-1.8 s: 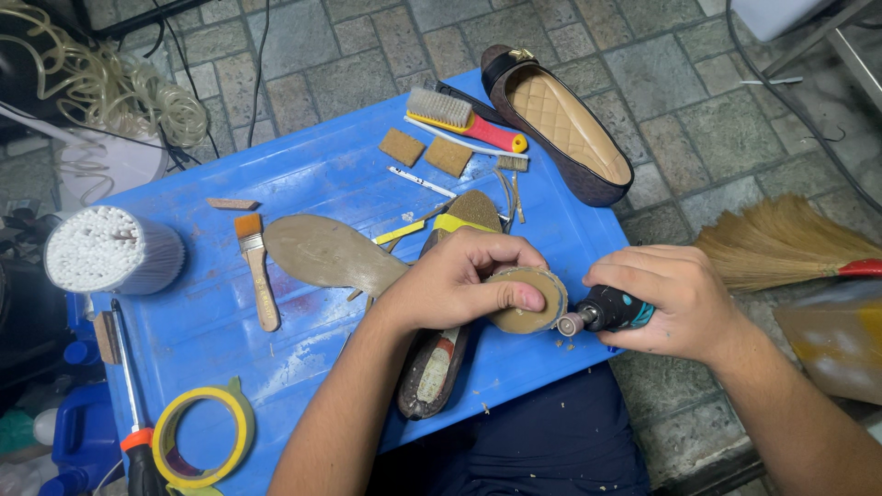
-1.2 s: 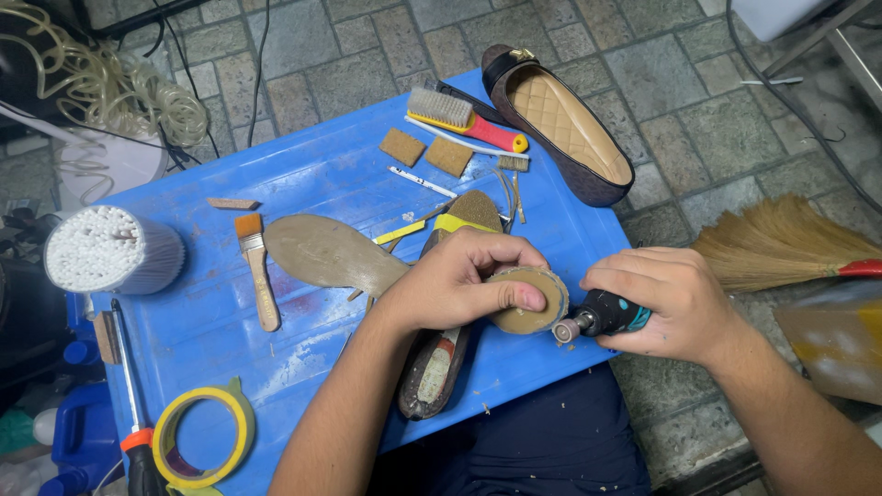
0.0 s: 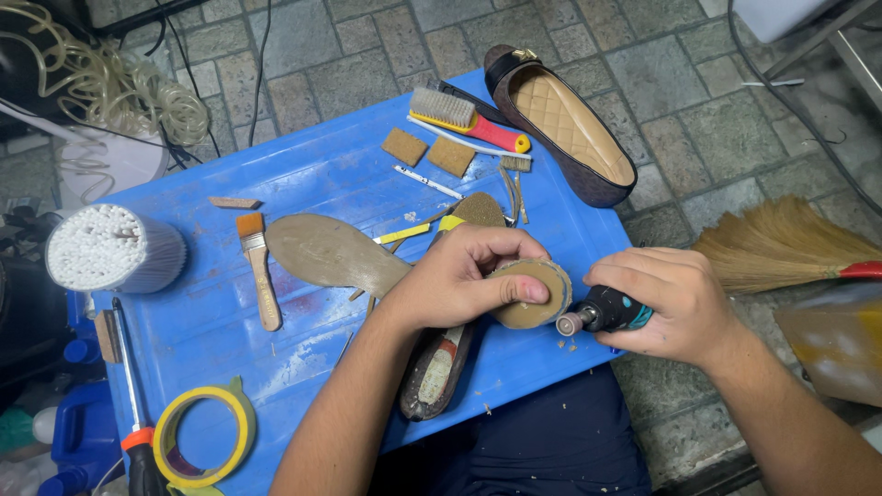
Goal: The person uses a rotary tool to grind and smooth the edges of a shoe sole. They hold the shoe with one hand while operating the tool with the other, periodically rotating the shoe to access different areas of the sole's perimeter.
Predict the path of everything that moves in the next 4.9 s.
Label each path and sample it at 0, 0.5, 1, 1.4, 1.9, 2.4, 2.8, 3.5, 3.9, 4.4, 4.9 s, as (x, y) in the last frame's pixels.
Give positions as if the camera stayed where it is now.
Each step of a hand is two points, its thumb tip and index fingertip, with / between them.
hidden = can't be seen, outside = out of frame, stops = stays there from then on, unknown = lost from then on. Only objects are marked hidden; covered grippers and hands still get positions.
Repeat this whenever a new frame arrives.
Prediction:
teal and black rotary tool: (624, 309) (621, 309) (621, 309) (621, 309) (618, 309) (613, 311) (616, 307) (615, 306) (609, 308) (619, 327) (620, 197)
brown flat shoe with yellow-taped sole: (453, 307) (453, 306) (453, 306) (453, 306) (453, 306) (453, 306) (453, 306) (452, 305) (452, 305) (447, 306) (450, 287)
left hand: (540, 295)/(550, 278) (541, 293)/(550, 274) (542, 293)/(549, 277) (541, 293)/(549, 277) (540, 295)/(549, 276) (539, 288)/(549, 275) (540, 291)/(548, 275) (540, 287)/(547, 272) (538, 285)/(545, 273) (524, 326)/(535, 297) (440, 395)/(462, 365)
right hand: (597, 334)/(594, 281) (593, 331)/(593, 281) (595, 331)/(592, 281) (593, 331)/(591, 280) (590, 331)/(588, 279) (579, 323)/(584, 279) (586, 324)/(589, 278) (581, 321)/(585, 278) (574, 321)/(580, 278) (590, 338)/(591, 292) (587, 240)/(609, 184)

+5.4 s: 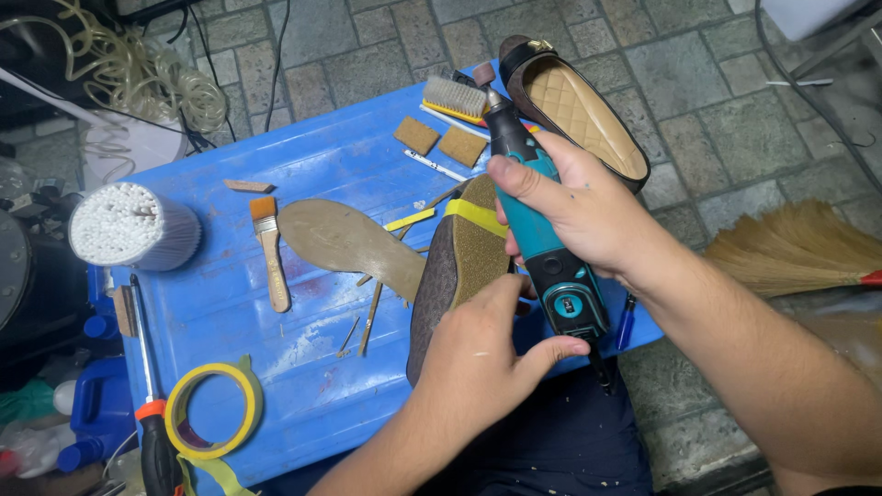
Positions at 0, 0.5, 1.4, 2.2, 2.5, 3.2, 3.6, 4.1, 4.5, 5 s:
teal and black rotary tool: (540, 227) (572, 256) (486, 256) (480, 250) (440, 249) (480, 276) stops
brown flat shoe with yellow-taped sole: (458, 280) (464, 286) (317, 238) (307, 246) (306, 245) (348, 207) (340, 224) (294, 230) stops
left hand: (584, 349)/(530, 299) (481, 299)/(416, 232) (343, 246)/(316, 205) (273, 250)/(294, 232) (270, 248)/(288, 228) (361, 267)/(331, 208) (336, 251)/(329, 200) (283, 247)/(293, 199) (278, 254)/(286, 200) (266, 253)/(281, 199)
right hand: (501, 165)/(495, 168) (532, 244)/(561, 193) (472, 273)/(485, 219) (461, 264)/(483, 214) (418, 242)/(427, 199) (384, 203)/(373, 161) (373, 218)/(371, 197) (344, 300)/(320, 240) (341, 316)/(330, 275) (329, 345)/(321, 274)

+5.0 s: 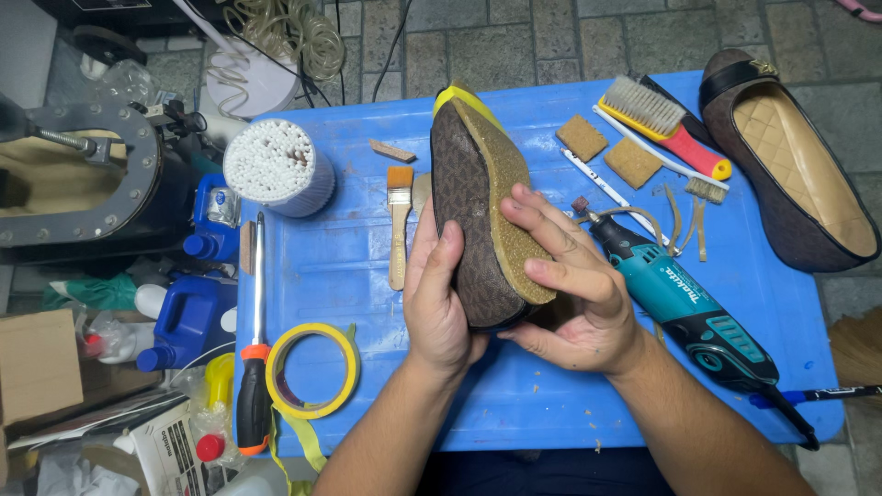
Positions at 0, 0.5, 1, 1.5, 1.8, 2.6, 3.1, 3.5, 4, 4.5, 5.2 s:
brown flat shoe with yellow-taped sole: (485, 207) (467, 178) (508, 167) (532, 221) (562, 194) (538, 216) (521, 230) (533, 233) (530, 239) (554, 265) (587, 272)
left hand: (451, 224)/(462, 168) (500, 268)/(455, 182) (536, 300)/(489, 225) (528, 304)/(515, 230) (519, 280)/(496, 233) (549, 273)/(531, 257) (491, 239)/(482, 208) (520, 248)/(526, 220) (516, 257)/(521, 234) (536, 276)/(540, 248) (564, 326)/(576, 266)
right hand: (490, 336)/(531, 267) (594, 285)/(568, 272) (578, 298)/(556, 198) (554, 265)/(566, 236) (538, 281)/(573, 180) (531, 282)/(548, 208) (574, 233)/(561, 217) (575, 234)/(568, 172) (573, 247)/(563, 175) (602, 229)/(579, 188) (679, 244)/(565, 195)

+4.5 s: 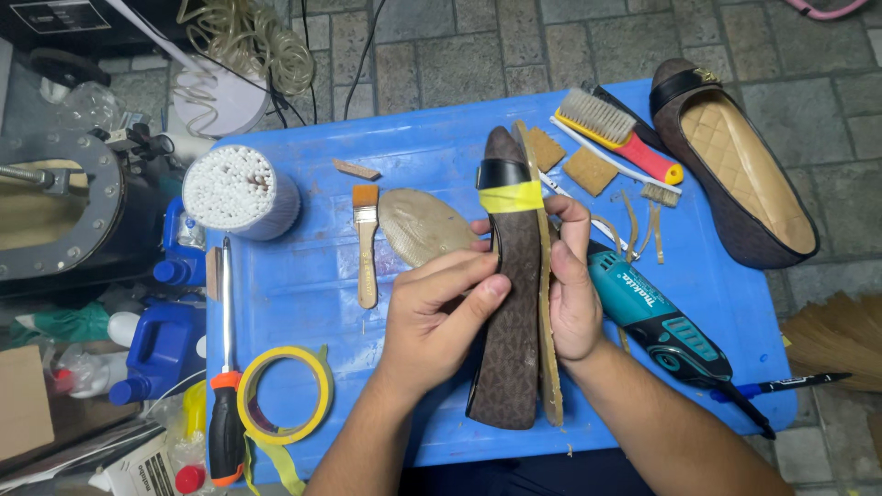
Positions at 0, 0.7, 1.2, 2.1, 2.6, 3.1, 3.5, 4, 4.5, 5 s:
brown flat shoe with yellow-taped sole: (517, 276) (548, 282) (644, 233) (584, 231) (587, 230) (588, 247) (621, 258) (640, 283) (625, 229) (595, 180)
left hand: (500, 288)/(502, 260) (527, 336)/(536, 277) (534, 318)/(516, 224) (511, 305)/(452, 222) (513, 308)/(463, 231) (504, 315)/(459, 236) (521, 327)/(478, 240) (525, 344)/(491, 273) (529, 309)/(484, 272) (534, 306)/(497, 220)
right hand: (560, 239)/(539, 200) (629, 251)/(527, 207) (716, 259)/(663, 180) (554, 282)/(562, 195) (536, 290)/(575, 171) (625, 283)/(615, 212) (554, 320)/(560, 252) (553, 354)/(533, 246) (553, 309)/(535, 172) (597, 229)/(547, 171)

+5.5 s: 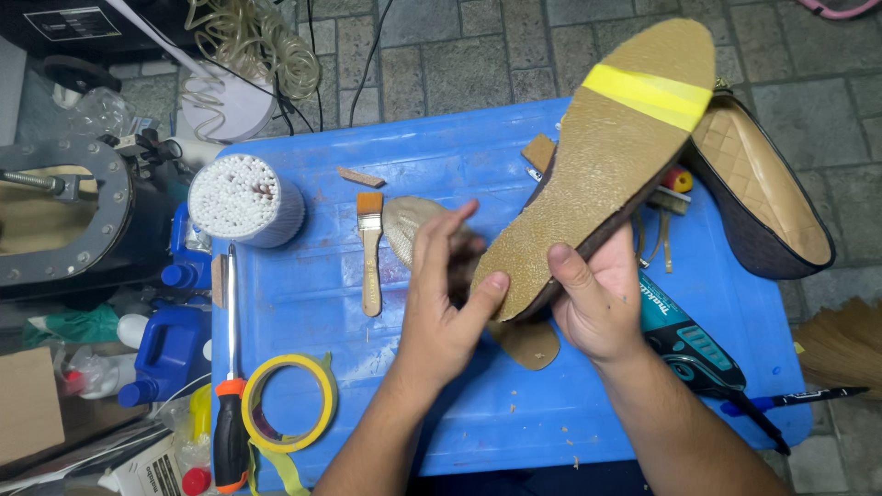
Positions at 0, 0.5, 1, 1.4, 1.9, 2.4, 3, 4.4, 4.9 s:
brown flat shoe with yellow-taped sole: (601, 168) (552, 204) (527, 200) (528, 191) (548, 189) (550, 187) (534, 182) (548, 176) (615, 203)
left hand: (501, 278)/(473, 209) (520, 305)/(511, 250) (506, 286)/(501, 261) (520, 303)/(515, 237) (474, 273)/(459, 268) (496, 315)/(474, 309) (503, 286)/(504, 245) (541, 314)/(502, 230) (560, 327)/(538, 253)
right hand: (561, 249)/(583, 184) (581, 236)/(565, 193) (559, 254)/(552, 215) (562, 253)/(556, 217) (569, 253)/(568, 235) (573, 241)/(574, 223) (563, 253)/(566, 225) (573, 228)/(569, 187) (653, 213)/(560, 189)

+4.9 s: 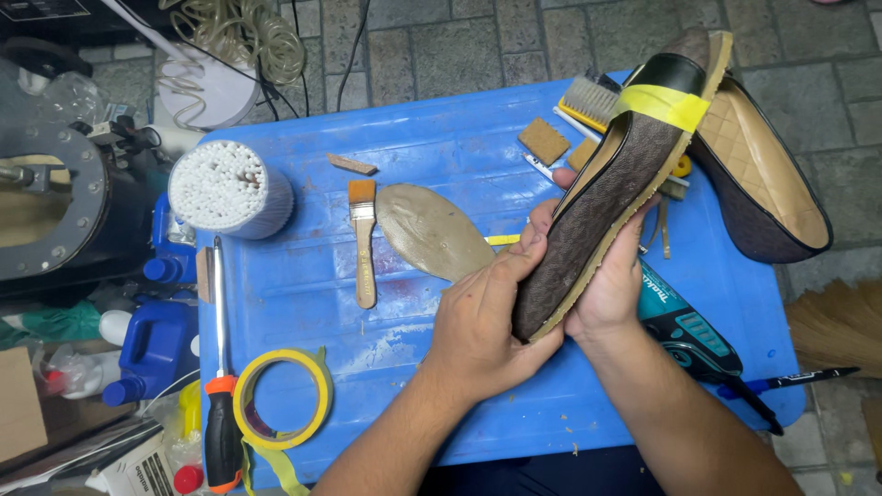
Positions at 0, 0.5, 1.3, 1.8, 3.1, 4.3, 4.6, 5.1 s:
brown flat shoe with yellow-taped sole: (617, 190) (619, 193) (617, 202) (617, 215) (558, 218) (564, 216) (562, 216) (518, 207)
left hand: (560, 317)/(539, 242) (580, 347)/(545, 257) (575, 334)/(545, 249) (573, 338)/(556, 290) (556, 347)/(553, 275) (566, 365)/(550, 252) (567, 372)/(551, 247) (541, 311)/(517, 249)
right hand: (655, 200)/(559, 175) (648, 199)/(562, 184) (665, 221)/(571, 200) (636, 251)/(546, 205) (583, 283)/(554, 197) (592, 282)/(531, 217) (587, 285)/(554, 201) (559, 266)/(575, 172)

